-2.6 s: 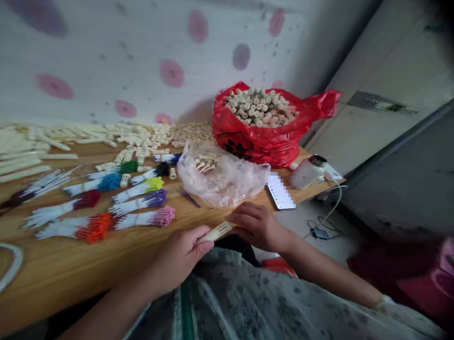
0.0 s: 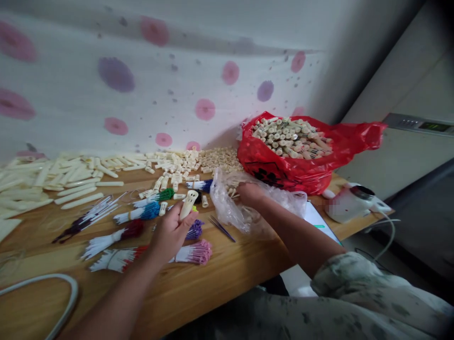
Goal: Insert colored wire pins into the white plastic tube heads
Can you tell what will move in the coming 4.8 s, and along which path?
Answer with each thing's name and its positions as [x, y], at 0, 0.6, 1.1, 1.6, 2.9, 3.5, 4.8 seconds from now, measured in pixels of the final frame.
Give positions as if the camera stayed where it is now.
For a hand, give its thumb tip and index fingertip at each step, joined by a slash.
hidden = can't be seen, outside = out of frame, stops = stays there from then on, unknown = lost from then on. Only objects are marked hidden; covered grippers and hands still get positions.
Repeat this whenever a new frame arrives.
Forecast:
white plastic tube with slotted head: [188, 205] [186, 214] [192, 213] [224, 224] [247, 238] [253, 247] [256, 251]
small white plastic peg: hidden hidden hidden hidden [258, 241] [266, 249] [269, 256]
left hand: [195, 213]/[192, 216] [195, 220]/[192, 220] [202, 221]/[196, 223] [239, 233]/[228, 228] [264, 248]/[258, 251] [266, 255]/[260, 261] [265, 257]/[260, 263]
right hand: [239, 197]/[239, 195] [236, 201]/[233, 202] [237, 204]/[234, 204] [246, 225]/[241, 223] [324, 200]/[328, 202] [315, 224]/[315, 224] [278, 249]/[278, 258]

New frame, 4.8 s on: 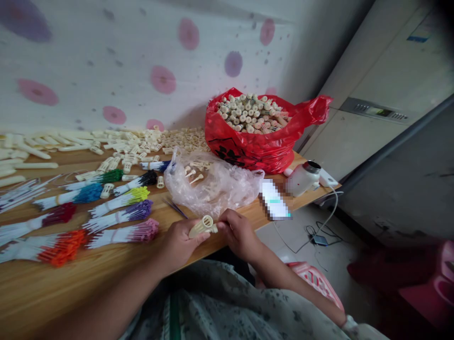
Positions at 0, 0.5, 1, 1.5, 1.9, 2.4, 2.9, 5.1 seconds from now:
left hand: [208, 231]/[205, 237] [209, 232]/[204, 239] [209, 233]/[204, 240] [210, 235]/[204, 241] [210, 235]/[202, 242] [211, 233]/[207, 238] [212, 234]/[209, 240] [212, 234]/[212, 228]
right hand: [219, 222]/[221, 230] [218, 226]/[221, 233] [220, 229]/[222, 235] [221, 231]/[224, 240] [220, 231]/[221, 236] [292, 203]/[286, 207] [290, 203]/[284, 206] [310, 337]/outside

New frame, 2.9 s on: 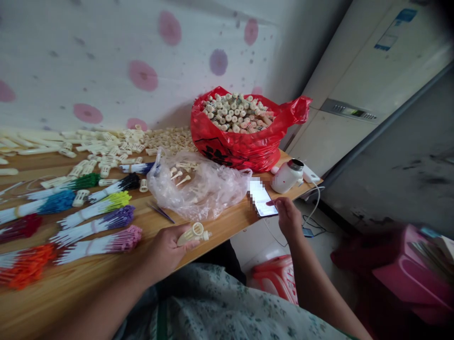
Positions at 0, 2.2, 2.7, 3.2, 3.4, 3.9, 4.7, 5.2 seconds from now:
left hand: [200, 238]/[197, 243] [200, 238]/[200, 231] [200, 239]/[200, 239] stops
right hand: [276, 201]/[271, 204] outside [263, 178]/[260, 181] [269, 180]/[266, 181] [283, 192]/[279, 195] [287, 207]/[282, 210] [278, 199]/[273, 199] [268, 185]/[263, 187]

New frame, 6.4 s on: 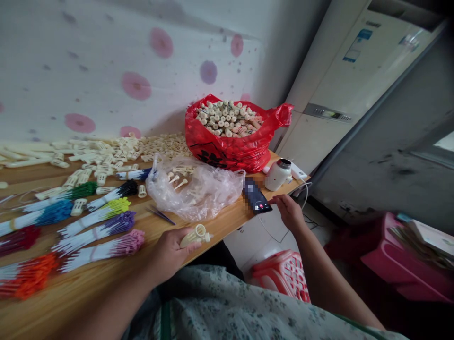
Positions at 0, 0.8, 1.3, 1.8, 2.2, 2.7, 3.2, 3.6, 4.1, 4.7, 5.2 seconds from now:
white plastic tube with slotted head: [194, 235] [165, 228] [65, 207] [63, 214] [81, 224] [71, 223] [55, 215] [5, 219] [18, 215] outside [17, 211]
small white plastic peg: [206, 238] [181, 231] [91, 203] hidden hidden hidden hidden hidden hidden hidden hidden
left hand: [202, 241]/[201, 244] [177, 235]/[172, 241] [89, 209]/[82, 222] [90, 219]/[90, 229] [96, 218]/[82, 241] [95, 225]/[88, 245] [57, 222]/[97, 213] [17, 219]/[42, 228] [23, 212]/[41, 221] [30, 200]/[42, 201] [67, 209]/[75, 215]
right hand: [277, 199]/[271, 202] [191, 231]/[185, 224] [90, 195]/[106, 200] [77, 213]/[89, 214] [70, 215]/[86, 218] [67, 221]/[71, 222] [35, 187]/[42, 191] outside outside [71, 233]/[67, 237] [64, 203]/[51, 201]

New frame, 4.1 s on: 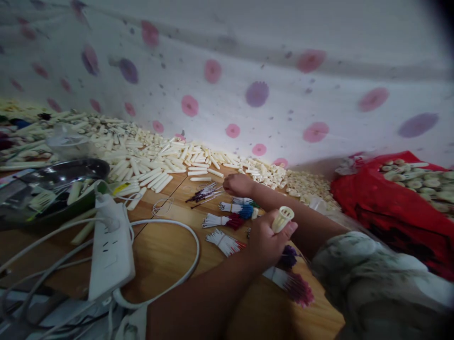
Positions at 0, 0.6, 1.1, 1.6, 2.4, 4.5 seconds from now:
white plastic tube with slotted head: [282, 219] [262, 203] [284, 217] [288, 235] [305, 243] [215, 212]
dark-tipped wire pin: hidden [281, 231] [303, 248] outside [376, 258] hidden
left hand: [294, 223]/[290, 231] [289, 212]/[281, 210] [310, 234]/[299, 236] [302, 234]/[303, 227] [314, 253]/[310, 226] [231, 215]/[220, 214]
right hand: [227, 190]/[227, 191] [284, 243]/[282, 246] [314, 230]/[306, 223] outside [387, 277]/[402, 273] [279, 199]/[273, 199]

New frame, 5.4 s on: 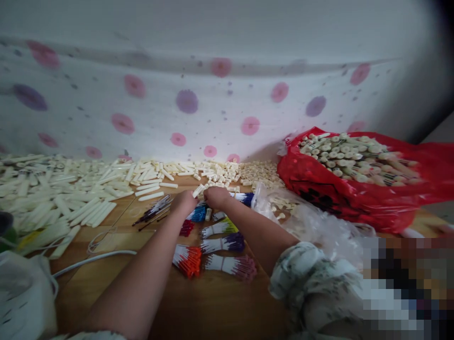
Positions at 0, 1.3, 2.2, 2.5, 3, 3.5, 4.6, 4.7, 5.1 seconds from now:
white plastic tube with slotted head: [196, 193] [222, 218] [223, 233] [227, 233] [233, 228] [239, 226] [236, 217] [236, 218] [182, 196]
green-tipped wire pin: hidden [234, 231] [258, 234] [258, 231] [250, 223] [240, 225] hidden hidden hidden
left hand: [199, 200]/[197, 199] [237, 221]/[232, 228] [236, 220]/[232, 227] [241, 222]/[236, 228] [238, 239]/[236, 217] [240, 233]/[235, 220] [234, 222]/[230, 214] [234, 222]/[229, 214] [196, 194]/[191, 198]
right hand: [205, 202]/[208, 198] [245, 216]/[240, 212] [276, 252]/[271, 250] [268, 250]/[263, 247] [260, 230]/[255, 226] [255, 226]/[253, 228] [248, 217]/[246, 223] [249, 216]/[245, 222] [241, 209]/[237, 209]

